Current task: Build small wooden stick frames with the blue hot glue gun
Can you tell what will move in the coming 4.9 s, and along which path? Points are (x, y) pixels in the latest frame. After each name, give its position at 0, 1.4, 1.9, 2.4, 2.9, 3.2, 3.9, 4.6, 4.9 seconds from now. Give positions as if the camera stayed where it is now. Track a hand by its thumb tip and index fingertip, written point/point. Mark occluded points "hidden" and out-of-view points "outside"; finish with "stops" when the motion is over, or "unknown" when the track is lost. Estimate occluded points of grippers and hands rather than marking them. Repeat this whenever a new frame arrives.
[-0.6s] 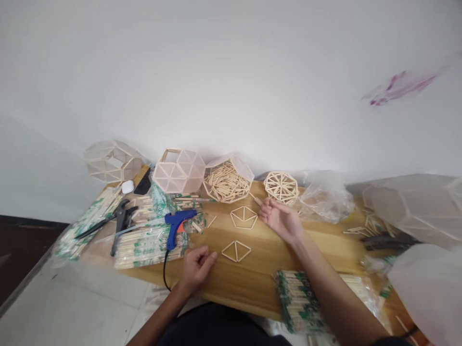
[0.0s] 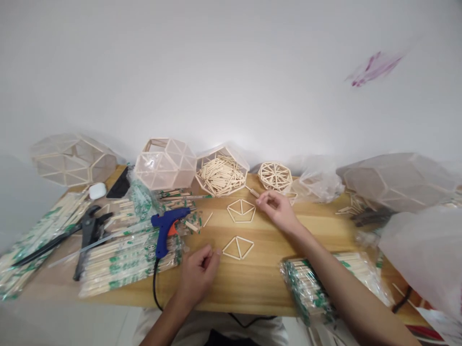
left hand: (216, 249)/(205, 270) (234, 242)/(237, 222) (232, 240)/(237, 223) (220, 248)/(226, 229) (210, 252)/(217, 249) (211, 253)/(217, 252) (210, 256)/(204, 275) stops
right hand: (255, 201)/(259, 204) (247, 212)/(242, 209) (248, 209)/(243, 208) (248, 209)/(245, 211) (244, 221)/(239, 225) (246, 231)/(242, 241) (245, 235)/(234, 239) (244, 244)/(240, 244) (242, 242)/(241, 244)

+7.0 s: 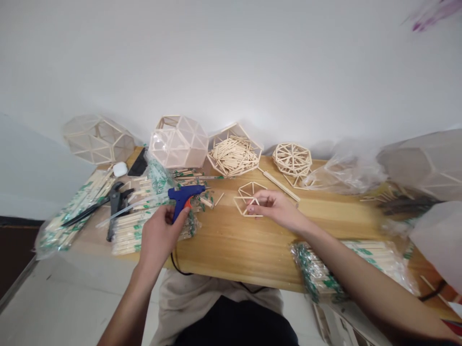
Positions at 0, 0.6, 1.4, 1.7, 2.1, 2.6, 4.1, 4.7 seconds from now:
blue hot glue gun: (183, 196) (180, 198) (185, 195) (187, 195) (185, 196) (180, 196) (182, 179) (216, 167)
diamond-shaped wooden stick frame: (248, 207) (248, 212) (247, 211) (242, 224) (232, 229) (223, 219) (251, 185) (267, 171)
left hand: (188, 209)/(176, 219) (191, 209)/(176, 207) (195, 205)/(189, 198) (196, 205)/(197, 200) (194, 205)/(197, 201) (188, 205)/(194, 201) (193, 186)/(197, 196) (229, 174)/(227, 181)
right hand: (246, 209)/(248, 207) (248, 217)/(248, 212) (246, 213)/(248, 212) (246, 226)/(244, 222) (234, 234)/(233, 229) (222, 223)/(225, 219) (246, 184)/(248, 181) (264, 174)/(267, 173)

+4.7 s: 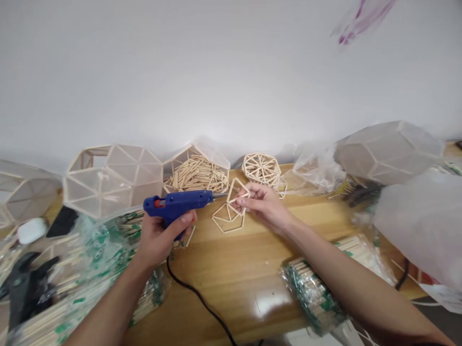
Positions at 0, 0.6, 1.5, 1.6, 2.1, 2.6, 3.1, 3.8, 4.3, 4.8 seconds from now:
blue hot glue gun: (175, 206) (180, 209) stops
left hand: (193, 212)/(194, 218) (188, 213)/(192, 221) (189, 213)/(188, 224) (189, 213)/(188, 224) (187, 213)/(187, 226) (188, 213)/(188, 225) (192, 215)/(188, 224) (189, 215)/(195, 219) (191, 216)/(195, 221) (189, 218)/(192, 223)

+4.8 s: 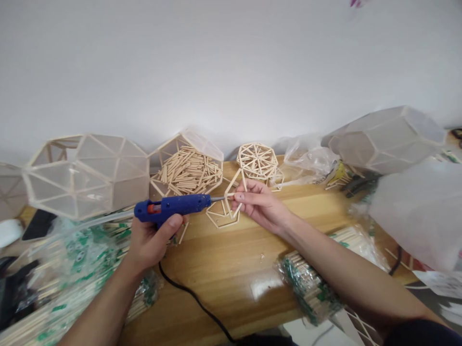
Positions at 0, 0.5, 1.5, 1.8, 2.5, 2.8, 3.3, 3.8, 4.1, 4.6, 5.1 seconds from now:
blue hot glue gun: (171, 209) (176, 214) (187, 224) (188, 225) (181, 221) (181, 221) (177, 218) (172, 212) (174, 209) (177, 209) (181, 209)
diamond-shaped wooden stick frame: (236, 193) (236, 194) (236, 196) (235, 197) (237, 191) (236, 193) (235, 194) (235, 198) (237, 204) (236, 204) (231, 195)
left hand: (177, 216)/(182, 220) (186, 221)/(186, 218) (195, 225)/(194, 219) (195, 224)/(196, 217) (192, 223)/(191, 219) (191, 223)/(190, 219) (187, 221)/(186, 222) (179, 219)/(187, 222) (174, 214)/(188, 222) (179, 213)/(189, 222) (185, 212)/(191, 224)
right hand: (235, 197)/(239, 194) (232, 200)/(240, 196) (227, 201)/(246, 202) (228, 202)/(245, 202) (232, 195)/(241, 195) (231, 198)/(241, 197) (231, 200)/(238, 197) (230, 205)/(234, 198) (232, 212)/(231, 199) (228, 212)/(231, 203) (230, 204)/(235, 192)

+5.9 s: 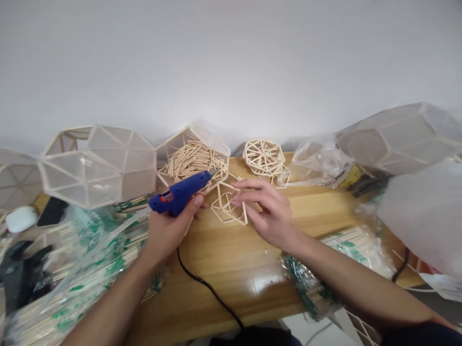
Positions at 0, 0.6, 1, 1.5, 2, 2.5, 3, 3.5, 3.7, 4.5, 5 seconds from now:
blue hot glue gun: (179, 194) (183, 192) (180, 192) (187, 194) (191, 201) (196, 209) (195, 211) (193, 209) (193, 209) (188, 209) (193, 210)
diamond-shaped wooden stick frame: (232, 202) (225, 213) (223, 210) (222, 209) (240, 183) (240, 185) (239, 187) (239, 188) (240, 188) (243, 182) (242, 186)
left hand: (204, 194)/(200, 197) (214, 207)/(200, 206) (207, 203)/(198, 202) (209, 204)/(200, 205) unknown
right hand: (241, 200)/(232, 204) (231, 213)/(226, 214) (230, 212)/(225, 202) (223, 208)/(228, 215) (237, 185)/(241, 188) (238, 190)/(239, 190) (237, 191)/(239, 192) (237, 192)/(239, 193) (238, 191)/(239, 193) (241, 185)/(245, 188) (238, 187)/(247, 193)

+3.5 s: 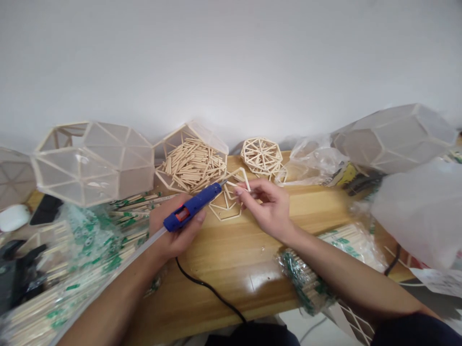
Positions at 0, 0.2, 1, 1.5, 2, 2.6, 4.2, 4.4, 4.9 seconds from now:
blue hot glue gun: (191, 207) (191, 207) (186, 207) (192, 208) (194, 208) (194, 210) hidden (178, 201) (182, 203)
left hand: (201, 211)/(199, 215) (201, 210)/(199, 216) (198, 211)/(198, 213) (201, 208)/(200, 215) (204, 210)/(194, 223) (202, 210)/(198, 218) unknown
right hand: (235, 190)/(237, 191) (236, 189)/(237, 191) (239, 183)/(243, 186) (236, 185)/(245, 191) (235, 189)/(246, 194) (235, 189)/(246, 194) (237, 187)/(244, 192) stops

